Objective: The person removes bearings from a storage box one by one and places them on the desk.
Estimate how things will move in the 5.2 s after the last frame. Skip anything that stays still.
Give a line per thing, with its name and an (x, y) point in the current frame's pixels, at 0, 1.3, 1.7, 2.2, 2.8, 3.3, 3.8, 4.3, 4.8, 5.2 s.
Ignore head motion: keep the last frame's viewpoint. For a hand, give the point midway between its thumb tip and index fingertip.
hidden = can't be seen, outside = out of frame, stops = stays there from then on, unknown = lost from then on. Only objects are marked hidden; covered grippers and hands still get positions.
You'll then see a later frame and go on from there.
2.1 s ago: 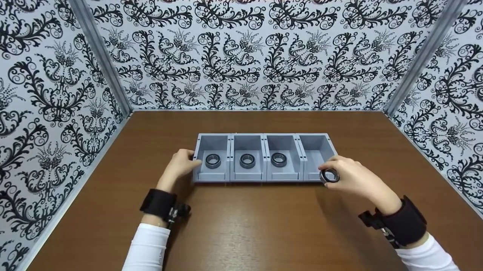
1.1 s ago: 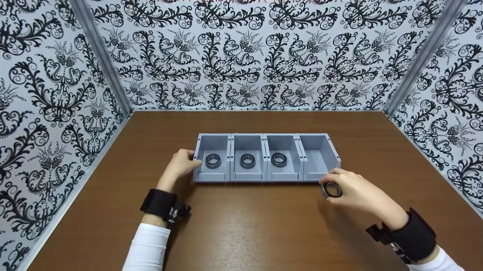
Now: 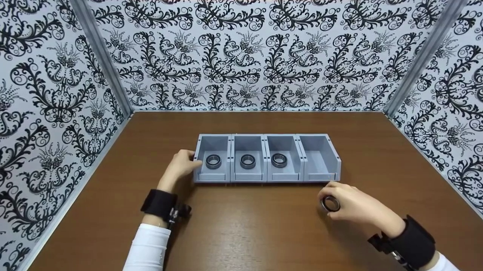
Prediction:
black and silver ball bearing: (331, 204) (329, 214) stops
right hand: (326, 209) (326, 219) (325, 219) (326, 219) (326, 220) (325, 220) (324, 219) (322, 212) (322, 203) (320, 195)

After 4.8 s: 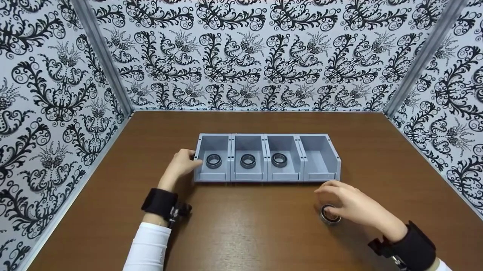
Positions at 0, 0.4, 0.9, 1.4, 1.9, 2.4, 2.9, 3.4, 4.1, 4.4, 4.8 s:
right hand: (322, 203) (320, 195) (315, 185) (309, 177) (303, 169) (298, 163) (292, 161) (285, 160) (280, 158) stops

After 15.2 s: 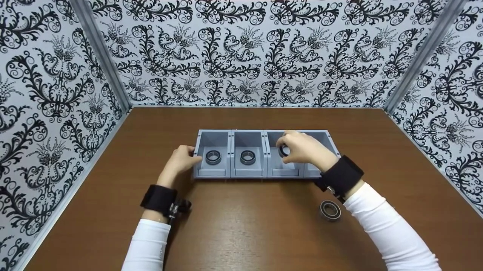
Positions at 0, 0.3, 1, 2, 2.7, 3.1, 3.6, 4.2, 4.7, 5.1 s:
black and silver ball bearing: (285, 151) (285, 153) (285, 157) (287, 165) (288, 170) (289, 173) (290, 177) (290, 185) (289, 191) (289, 195)
right hand: (283, 157) (283, 159) (283, 163) (284, 170) (286, 174) (286, 178) (288, 182) (288, 189) (288, 197) (287, 202)

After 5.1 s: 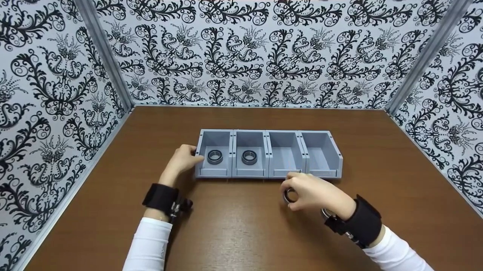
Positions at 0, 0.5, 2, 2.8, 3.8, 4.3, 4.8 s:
black and silver ball bearing: (291, 196) (290, 200) (288, 209) stops
right hand: (289, 202) (289, 206) (286, 215) stops

